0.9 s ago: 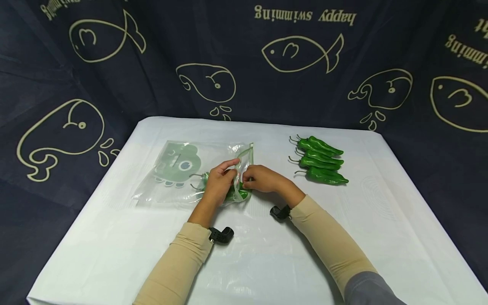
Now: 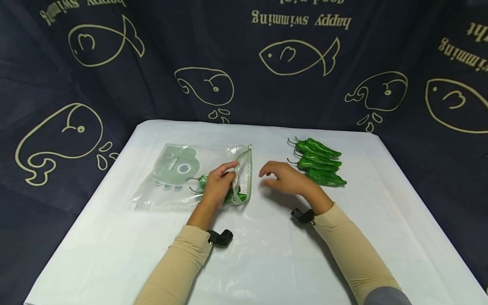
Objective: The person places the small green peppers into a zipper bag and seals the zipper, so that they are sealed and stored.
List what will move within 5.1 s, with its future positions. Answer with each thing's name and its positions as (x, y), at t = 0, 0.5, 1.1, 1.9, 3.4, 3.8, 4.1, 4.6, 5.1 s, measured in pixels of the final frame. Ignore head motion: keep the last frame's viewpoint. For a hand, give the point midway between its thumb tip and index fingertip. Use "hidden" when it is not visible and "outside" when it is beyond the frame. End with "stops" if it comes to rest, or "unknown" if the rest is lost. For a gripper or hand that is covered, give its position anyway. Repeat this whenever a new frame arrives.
small green pepper: (324, 178) (324, 178) (322, 177) (318, 179) (289, 175) (278, 176) (273, 176) (265, 176) (254, 177)
right hand: (261, 180) (314, 176) (332, 180) (327, 183) (297, 178) (285, 178) (280, 178) (271, 177) (260, 178)

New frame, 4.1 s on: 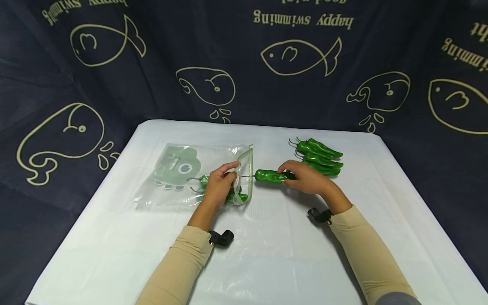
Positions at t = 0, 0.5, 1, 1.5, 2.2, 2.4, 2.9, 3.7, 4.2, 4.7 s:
small green pepper: (274, 176) (266, 177) (255, 177) (250, 177) (244, 179) (243, 179) (241, 179) (238, 178) (236, 177) (234, 176)
right hand: (281, 179) (272, 178) (262, 178) (256, 179) (251, 178) stops

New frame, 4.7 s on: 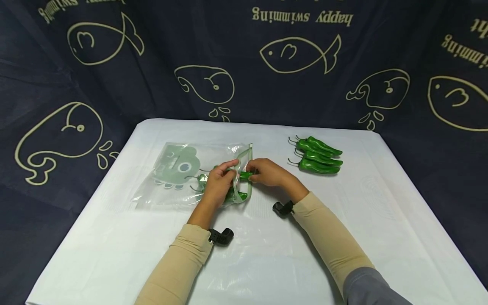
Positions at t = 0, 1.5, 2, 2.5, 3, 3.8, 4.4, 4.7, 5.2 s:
small green pepper: (233, 175) (226, 172) (223, 173) (220, 172) (209, 169) stops
right hand: (248, 177) (246, 176) (245, 176) (245, 176) (246, 176) (294, 168) (323, 168) stops

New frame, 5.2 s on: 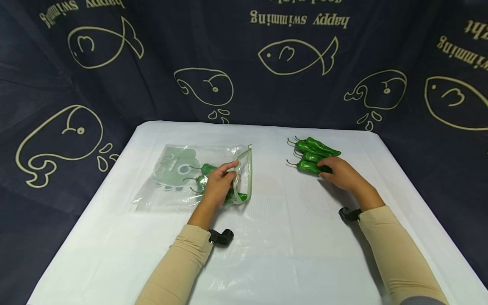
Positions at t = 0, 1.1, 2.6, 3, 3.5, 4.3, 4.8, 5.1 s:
small green pepper: (314, 169) (306, 168) (250, 169) (244, 169) (241, 168) (238, 167) (235, 166) (233, 165)
right hand: (321, 171) (313, 171) (257, 169) (251, 168) stops

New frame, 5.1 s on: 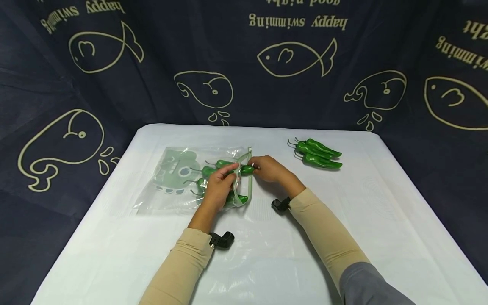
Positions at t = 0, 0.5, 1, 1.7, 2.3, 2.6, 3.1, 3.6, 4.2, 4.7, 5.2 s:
small green pepper: (233, 167) (231, 167) (228, 166) (223, 166) stops
right hand: (251, 170) (250, 172) (250, 172) (248, 170) (250, 171) (259, 169) (285, 167) (312, 164) (327, 164) stops

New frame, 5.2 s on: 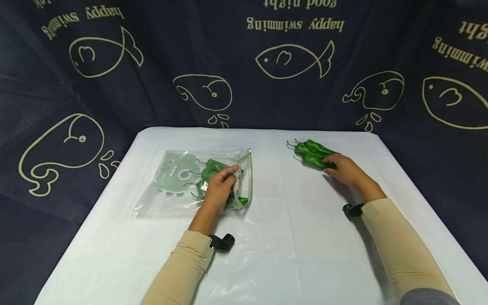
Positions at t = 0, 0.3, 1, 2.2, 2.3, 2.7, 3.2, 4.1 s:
small green pepper: (317, 161) (316, 161) (316, 161) (307, 162) (306, 163) (301, 165) (292, 169) (277, 179)
right hand: (326, 166) (325, 166) (325, 166) (317, 166) (316, 166) (311, 167) (303, 170) (288, 180)

